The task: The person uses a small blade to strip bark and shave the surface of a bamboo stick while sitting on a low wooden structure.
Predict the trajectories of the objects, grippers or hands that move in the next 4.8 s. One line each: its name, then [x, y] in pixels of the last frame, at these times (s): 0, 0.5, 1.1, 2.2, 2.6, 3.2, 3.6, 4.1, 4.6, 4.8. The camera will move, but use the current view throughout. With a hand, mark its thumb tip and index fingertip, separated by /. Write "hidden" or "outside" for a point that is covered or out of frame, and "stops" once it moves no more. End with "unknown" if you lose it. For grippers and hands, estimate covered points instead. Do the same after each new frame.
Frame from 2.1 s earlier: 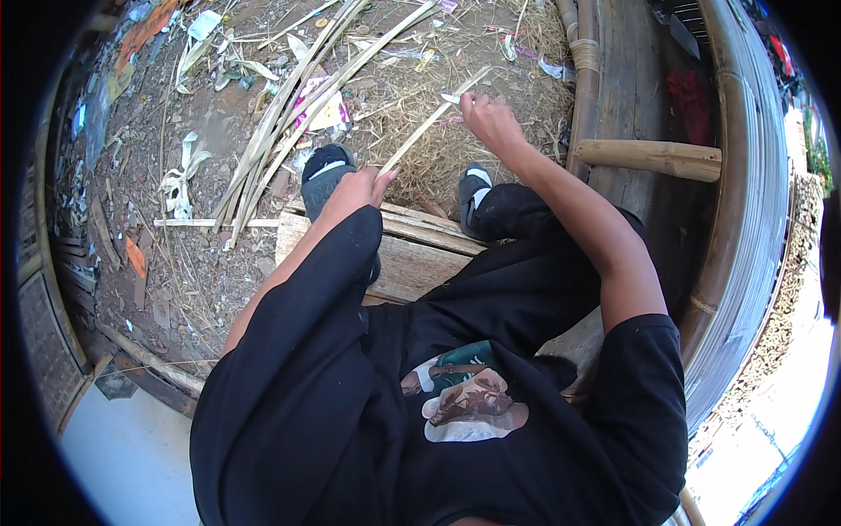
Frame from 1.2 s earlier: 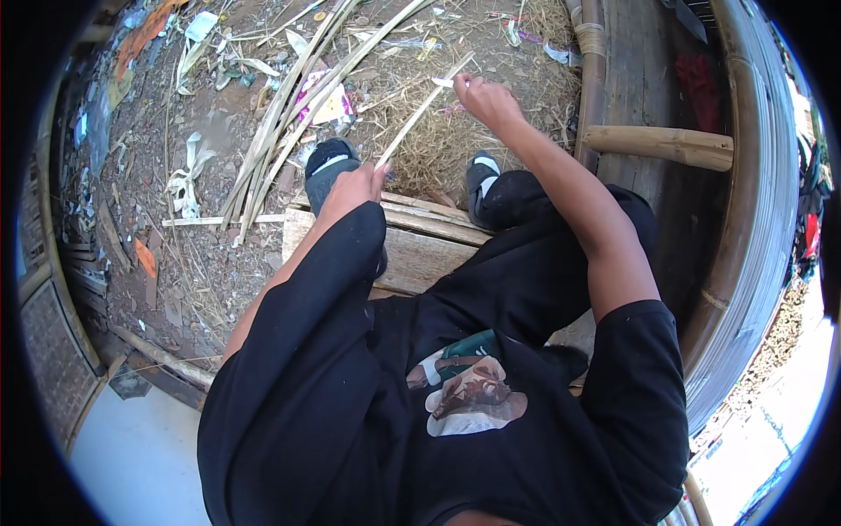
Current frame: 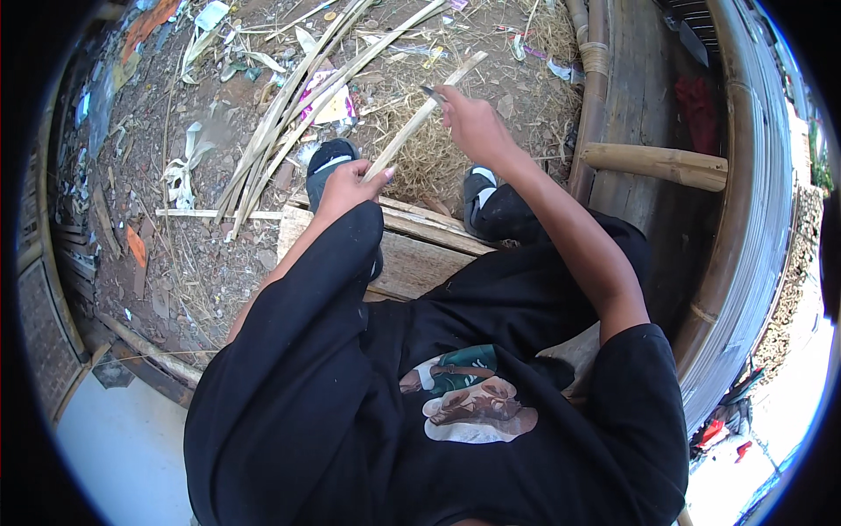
long pale bamboo strip: [396, 145] [399, 154] [402, 156] [398, 157] [395, 153] [395, 153] [391, 150] [387, 152] [370, 152] [375, 164]
small metal knife: [436, 96] [447, 101] [459, 98] [430, 126] [429, 121] [434, 113] [406, 119] hidden hidden hidden
left hand: [390, 169]/[382, 183] [397, 175]/[384, 175] [396, 174]/[386, 174] [394, 175]/[380, 179] [392, 173]/[376, 178] [391, 174]/[373, 179] [391, 168]/[374, 174] [379, 168]/[374, 176] [359, 185]/[356, 191] [368, 188]/[366, 195]
right hand: [452, 102]/[442, 85] [462, 107]/[445, 83] [469, 105]/[456, 85] [453, 124]/[436, 106] [450, 121]/[430, 101] [450, 116]/[430, 95] [441, 139]/[405, 107] [435, 157]/[402, 118] [407, 156]/[375, 122] [422, 161]/[384, 126]

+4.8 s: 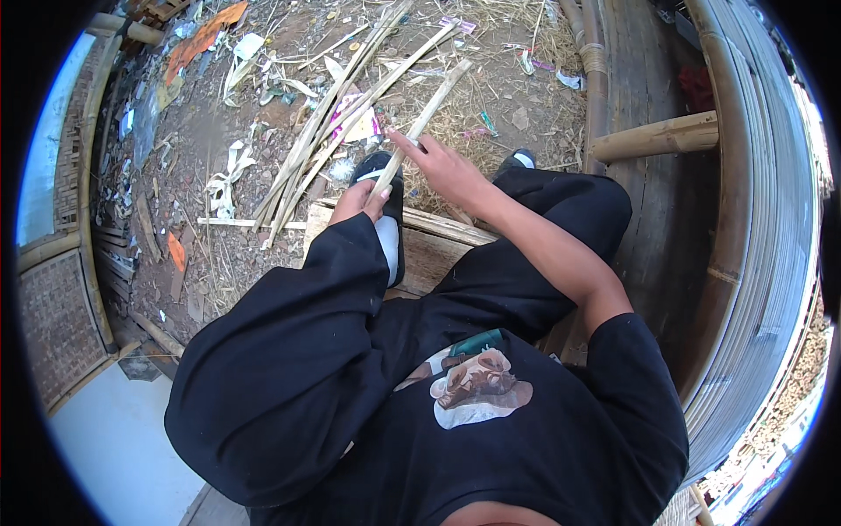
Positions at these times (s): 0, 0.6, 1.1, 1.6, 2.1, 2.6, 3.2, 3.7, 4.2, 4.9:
long pale bamboo strip: [393, 166] [428, 140] [402, 116] [382, 20] [394, 85] [407, 124] [421, 139] [417, 137] stops
small metal knife: hidden [441, 120] [444, 94] [448, 68] [451, 44] [442, 69] [429, 102] [437, 90] [449, 77] [434, 87]
left hand: [386, 187]/[386, 195] [423, 156]/[425, 164] [391, 137]/[388, 145] [361, 44]/[347, 37] [369, 118]/[358, 123] [407, 152]/[410, 144] [425, 157]/[429, 149] [417, 159]/[420, 151] stops
right hand: [433, 160]/[395, 129] [463, 140]/[431, 107] [460, 88]/[429, 54] [454, 35]/outside [454, 61]/[429, 27] [446, 95]/[427, 62] [437, 113]/[425, 86] [447, 96]/[435, 76] [454, 90]/[442, 70] [443, 98]/[429, 81]

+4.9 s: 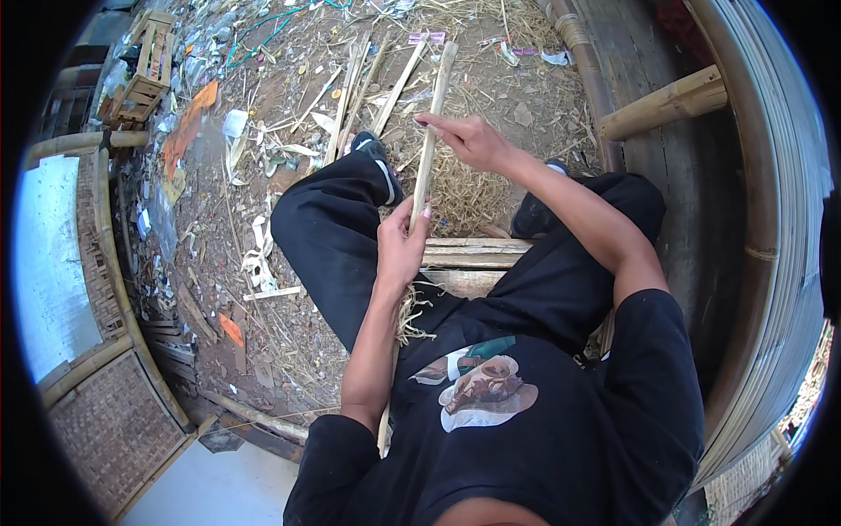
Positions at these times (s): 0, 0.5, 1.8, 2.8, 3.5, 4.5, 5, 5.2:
long pale bamboo strip: [422, 183] [426, 182] [433, 185] [430, 179] [422, 180] [435, 186] [423, 193] [417, 223]
small metal knife: [424, 125] [430, 119] [434, 133] [430, 133] [423, 135] [450, 115] [467, 98] [474, 91]
left hand: [429, 209]/[429, 197] [432, 210]/[431, 200] [431, 215]/[426, 200] [428, 216]/[423, 201] [423, 215]/[419, 198] [431, 220]/[426, 205] [416, 229]/[411, 214] [409, 251]/[406, 240]
right hand: [437, 134]/[417, 121] [439, 125]/[422, 112] [439, 137]/[422, 128] [446, 127]/[432, 116] [438, 136]/[420, 125] [483, 110]/[443, 107] [478, 111]/[436, 115] [496, 99]/[457, 89]

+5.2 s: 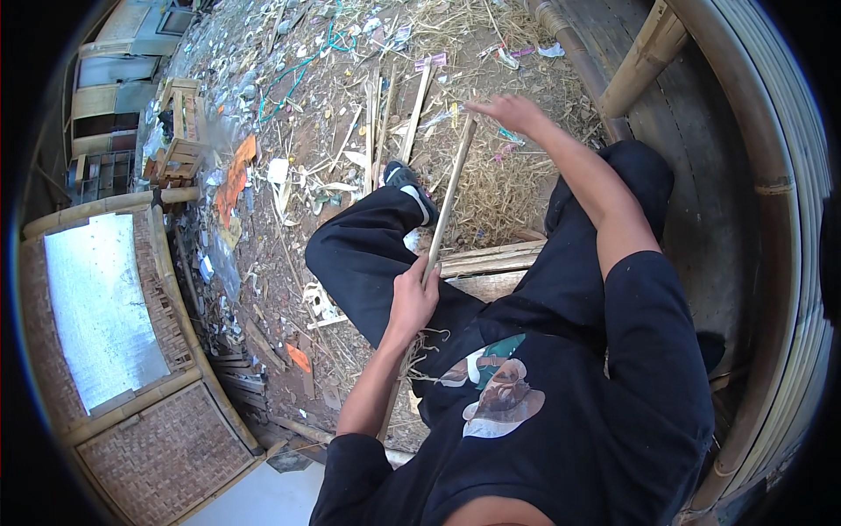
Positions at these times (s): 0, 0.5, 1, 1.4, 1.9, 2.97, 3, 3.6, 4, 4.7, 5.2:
long pale bamboo strip: [438, 237] [430, 214] [442, 190] [439, 191] [445, 210] [442, 200] [441, 199] [441, 201] [445, 208] [438, 208] [437, 198]
small metal knife: [469, 105] [480, 85] [448, 137] [437, 175] [442, 192] [462, 125] [461, 125] [448, 180] [446, 185] stops
left hand: [433, 263]/[431, 254] [434, 237]/[438, 239] [447, 204]/[457, 205] [436, 196]/[453, 202] [437, 201]/[447, 212] [437, 201]/[450, 211] [437, 200]/[449, 210] [427, 193]/[448, 207] [424, 187]/[453, 210] [419, 184]/[444, 197] [422, 185]/[447, 196]
right hand: [496, 106]/[456, 107] [481, 88]/[479, 77] [467, 143]/[442, 129] [475, 179]/[427, 172] [473, 192]/[431, 188] [477, 129]/[462, 113] [471, 129]/[460, 118] [453, 178]/[455, 183] [449, 181]/[449, 187] [452, 186]/[457, 197] [450, 178]/[453, 192]

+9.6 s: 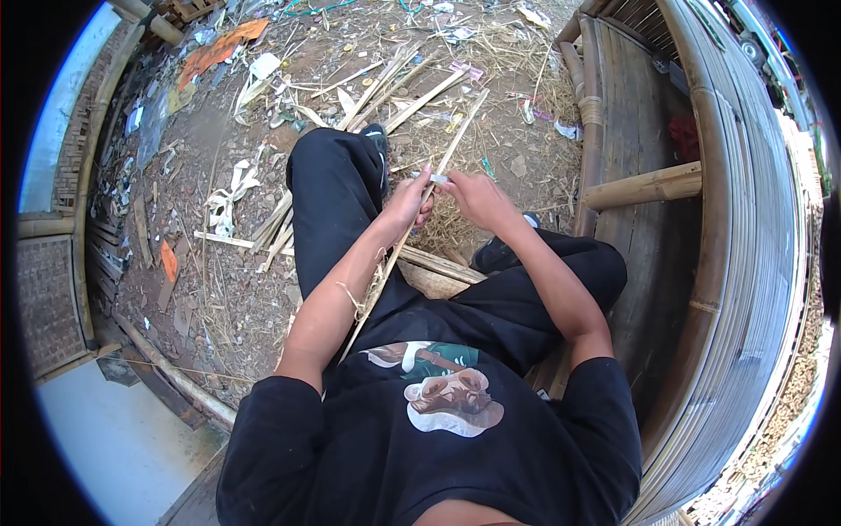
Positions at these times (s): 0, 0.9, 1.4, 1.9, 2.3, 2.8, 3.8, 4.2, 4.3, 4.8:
long pale bamboo strip: [432, 184] [435, 203] [441, 179] [434, 190] [430, 202] [432, 197] [433, 196] [438, 205] stops
small metal knife: [436, 179] hidden hidden hidden hidden hidden [492, 188] [490, 171] [489, 170] [488, 153]
left hand: [428, 161]/[438, 192] [435, 218]/[442, 204] [426, 207]/[431, 209] [429, 207]/[440, 205] [428, 210]/[433, 215] [423, 212]/[433, 210] [430, 206]/[431, 215] [438, 216]/[434, 220] [439, 218]/[434, 221] [441, 220]/[437, 228]
right hand: [446, 181]/[455, 181] [454, 209]/[438, 171] [448, 207]/[426, 173] [484, 182]/[464, 143] [454, 204]/[430, 172] [497, 176]/[475, 143] [498, 187]/[496, 187] [493, 170]/[489, 162] [490, 169]/[488, 157] [492, 159]/[493, 140]

